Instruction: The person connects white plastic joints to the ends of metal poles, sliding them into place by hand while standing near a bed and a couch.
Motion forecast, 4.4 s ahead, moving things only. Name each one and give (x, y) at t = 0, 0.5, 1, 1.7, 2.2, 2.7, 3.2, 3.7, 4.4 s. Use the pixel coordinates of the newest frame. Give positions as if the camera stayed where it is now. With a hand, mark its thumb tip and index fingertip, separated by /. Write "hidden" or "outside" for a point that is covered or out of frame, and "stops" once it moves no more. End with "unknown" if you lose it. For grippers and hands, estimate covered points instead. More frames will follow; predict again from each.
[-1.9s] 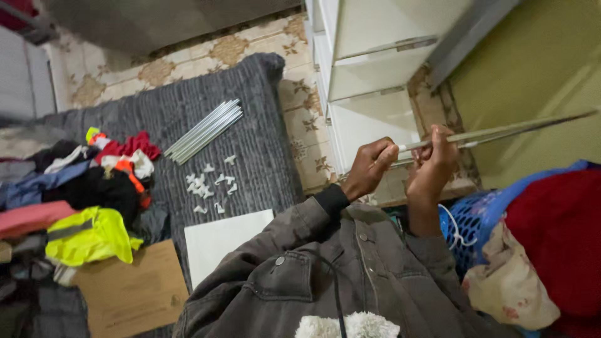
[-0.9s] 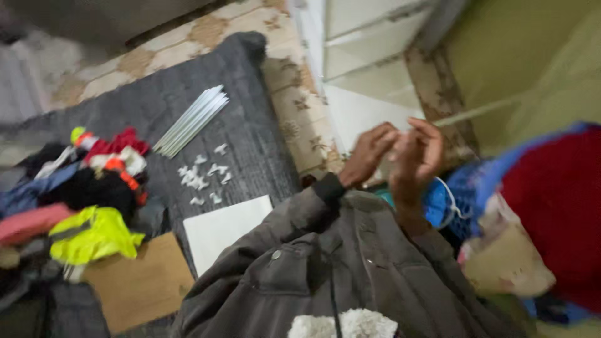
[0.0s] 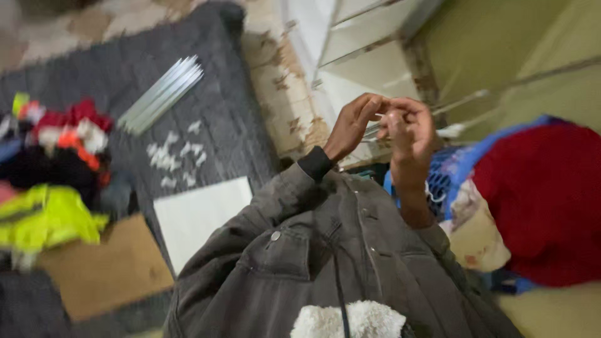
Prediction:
white plastic T-joint: hidden hidden hidden (189, 149) (189, 149) (183, 157) (176, 166) (170, 174) (171, 164)
left hand: (375, 99)/(387, 103) (230, 132)/(241, 131) (165, 199)/(172, 192) (162, 156)/(169, 154) (179, 153)/(186, 155) (195, 156)/(198, 158) (177, 174)/(181, 169) (172, 167)/(169, 173) (167, 156)/(172, 159)
right hand: (396, 117)/(397, 103) (243, 126)/(243, 117) (143, 182)/(145, 169) (160, 117)/(164, 119) (170, 110)/(174, 114) (190, 146)/(189, 149) (205, 157)/(198, 152) (206, 157)/(194, 154) (208, 153)/(201, 150)

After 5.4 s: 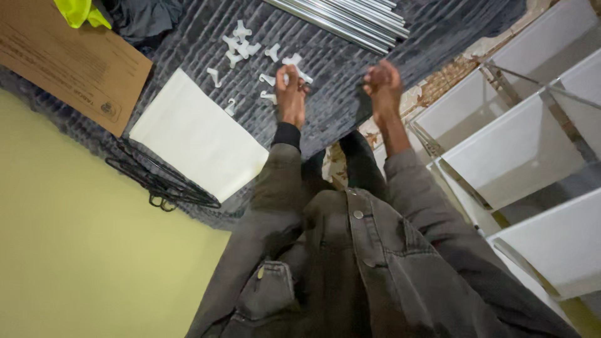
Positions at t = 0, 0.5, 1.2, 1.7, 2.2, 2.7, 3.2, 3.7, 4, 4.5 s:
silver metal pole: hidden (323, 18) (318, 23) (305, 40) (258, 102) (358, 213) outside outside outside outside
white plastic T-joint: (286, 79) (359, 78) (349, 95) (321, 110) (281, 138) (288, 186) (401, 273) (483, 308) (547, 335) outside
white plastic T-joint: (303, 95) (347, 90) (336, 106) (306, 122) (266, 155) (275, 207) (397, 312) hidden hidden hidden
left hand: (291, 70)/(294, 68) (357, 80)/(358, 80) (346, 97)/(349, 93) (315, 114)/(318, 108) (273, 147)/(281, 134) (293, 201)/(294, 196) (428, 312)/(428, 300) outside outside outside
right hand: (383, 66)/(382, 59) (403, 38)/(408, 33) (384, 52)/(386, 52) (369, 68)/(368, 68) (309, 143)/(304, 140) (310, 207)/(310, 202) (446, 299)/(433, 291) outside outside outside

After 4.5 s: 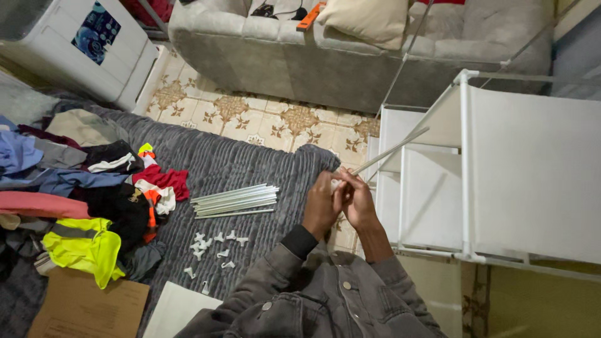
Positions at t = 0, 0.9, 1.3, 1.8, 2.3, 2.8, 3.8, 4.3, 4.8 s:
silver metal pole: (385, 154) (309, 55) (309, 13) outside outside outside outside outside outside
white plastic T-joint: (335, 185) (285, 109) (293, 80) (346, 19) outside outside outside outside outside
left hand: (342, 183)/(339, 179) (292, 103)/(287, 102) (300, 72)/(293, 71) (352, 15)/(346, 3) outside outside outside outside outside
right hand: (346, 171)/(345, 173) (293, 98)/(291, 104) (296, 68)/(299, 75) outside/(348, 9) outside outside outside outside outside

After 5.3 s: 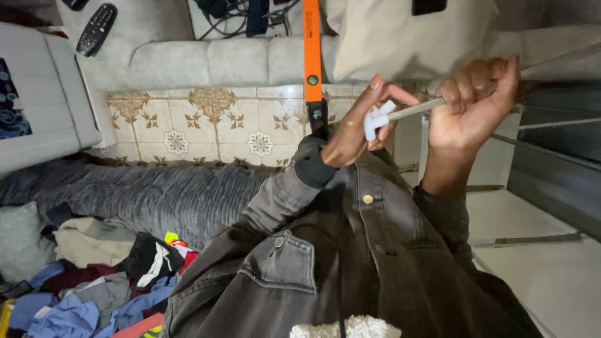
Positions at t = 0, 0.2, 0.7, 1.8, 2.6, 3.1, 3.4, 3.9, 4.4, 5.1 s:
silver metal pole: (488, 86) (526, 73) (590, 38) outside outside (517, 8) (489, 20) (497, 20) (472, 38) (426, 39)
white plastic T-joint: (374, 123) (397, 123) (453, 135) (440, 100) (463, 114) (408, 83) (375, 69) (348, 64) (317, 75) (330, 129)
white plastic T-joint: (386, 108) (408, 107) hidden hidden hidden (413, 60) (410, 51) (422, 56) (435, 82) (421, 74)
left hand: (377, 79)/(414, 109) (409, 86)/(427, 106) (454, 101)/(474, 116) (456, 68)/(474, 82) (459, 88)/(481, 84) (387, 35)/(439, 58) (365, 28)/(433, 46) (421, 32)/(452, 14) (445, 53)/(449, 21) (426, 52)/(429, 27)
right hand: (519, 64)/(497, 84) (571, 57)/(523, 81) outside outside outside outside/(517, 14) outside/(499, 15) (509, 6)/(482, 18) (453, 40)/(430, 44) (426, 80)/(438, 49)

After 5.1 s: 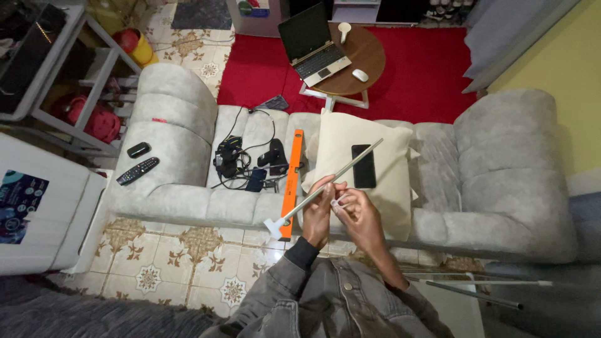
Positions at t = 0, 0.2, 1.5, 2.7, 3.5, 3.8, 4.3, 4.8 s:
silver metal pole: (331, 181) (332, 183) (306, 184) (278, 196) (280, 188) (282, 186) (273, 172) (300, 168)
white plastic T-joint: (274, 227) (287, 236) (233, 183) (201, 176) (209, 160) (214, 158) (192, 134) (206, 139)
white plastic T-joint: (335, 203) (339, 203) (371, 192) (358, 206) (360, 215) (362, 216) (369, 214) (357, 220)
left hand: (329, 186)/(333, 177) (333, 188)/(336, 178) (278, 179)/(291, 182) (294, 182)/(301, 201) (301, 178)/(305, 199) (302, 176)/(307, 196) (312, 169)/(316, 194) (313, 172)/(317, 184)
right hand: (337, 206)/(344, 191) (334, 209)/(345, 185) (369, 189)/(361, 179) (347, 204)/(349, 207) (347, 216)/(349, 215) (347, 217)/(352, 215) (357, 211)/(359, 211) (344, 213)/(347, 221)

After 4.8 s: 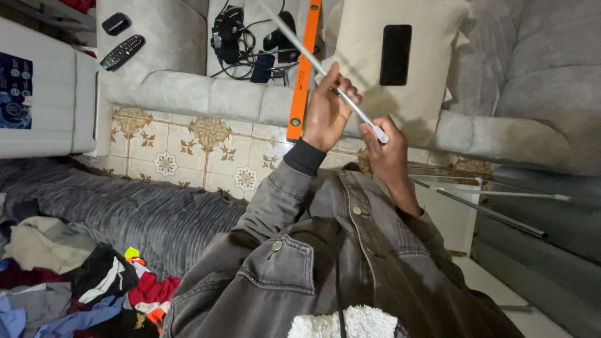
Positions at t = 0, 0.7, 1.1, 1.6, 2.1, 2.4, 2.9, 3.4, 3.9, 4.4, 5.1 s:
silver metal pole: (315, 62) (290, 73) (297, 72) (281, 76) (295, 86) (292, 74) (283, 78) (301, 75) (298, 73) (299, 74) (290, 76)
white plastic T-joint: (176, 11) (203, 21) (208, 24) (214, 27) (220, 30) hidden hidden hidden hidden hidden (207, 22)
white plastic T-joint: (380, 134) (377, 129) (377, 138) (365, 129) (370, 150) (377, 145) (368, 135) (370, 142) (369, 125) (367, 130) (376, 138)
left hand: (331, 68)/(335, 85) (309, 73)/(316, 91) (311, 65)/(313, 97) (296, 66)/(301, 95) (310, 79)/(315, 103) (316, 72)/(319, 99) (301, 71)/(309, 95) (319, 66)/(320, 92) (316, 65)/(319, 90) (315, 66)/(317, 88) (322, 75)/(324, 99)
right hand: (366, 125)/(367, 134) (370, 129)/(376, 122) (360, 134)/(363, 144) (379, 129)/(363, 127) (357, 154)/(372, 131) (370, 152)/(371, 148) (382, 134)/(360, 134) (363, 145)/(370, 124) (389, 117)/(368, 146) (358, 142)/(375, 111) (378, 150)/(378, 136)

